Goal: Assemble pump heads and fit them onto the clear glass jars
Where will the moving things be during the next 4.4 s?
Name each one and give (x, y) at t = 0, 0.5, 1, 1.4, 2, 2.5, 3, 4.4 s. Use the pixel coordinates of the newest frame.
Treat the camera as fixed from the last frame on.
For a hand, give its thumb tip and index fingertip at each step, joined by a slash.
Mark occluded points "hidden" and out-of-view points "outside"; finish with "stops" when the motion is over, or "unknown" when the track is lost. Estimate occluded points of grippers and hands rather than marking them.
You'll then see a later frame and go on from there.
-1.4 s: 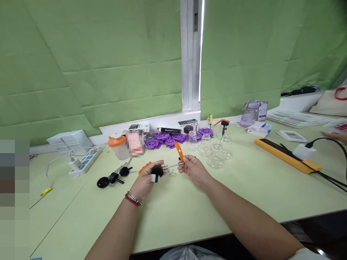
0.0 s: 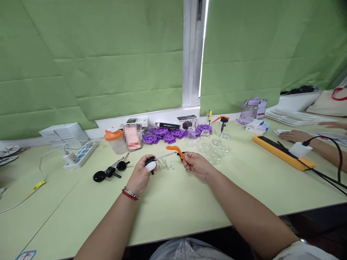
black pump head with metal tube: (151, 162) (151, 163) (156, 168) (160, 172) (149, 165) (149, 165) (150, 166) (172, 183)
orange lever handle: (177, 149) (176, 151) (169, 163) (168, 167) (155, 159) (155, 159) (155, 159) (180, 181)
small metal pin: hidden hidden hidden hidden hidden hidden (162, 181) (172, 166)
right hand: (183, 156)/(183, 159) (182, 158)/(183, 161) (175, 167)/(174, 170) (174, 170)/(174, 173) (172, 175)/(168, 176) (173, 179)/(166, 176) (167, 193)/(169, 197) (173, 161)/(174, 160)

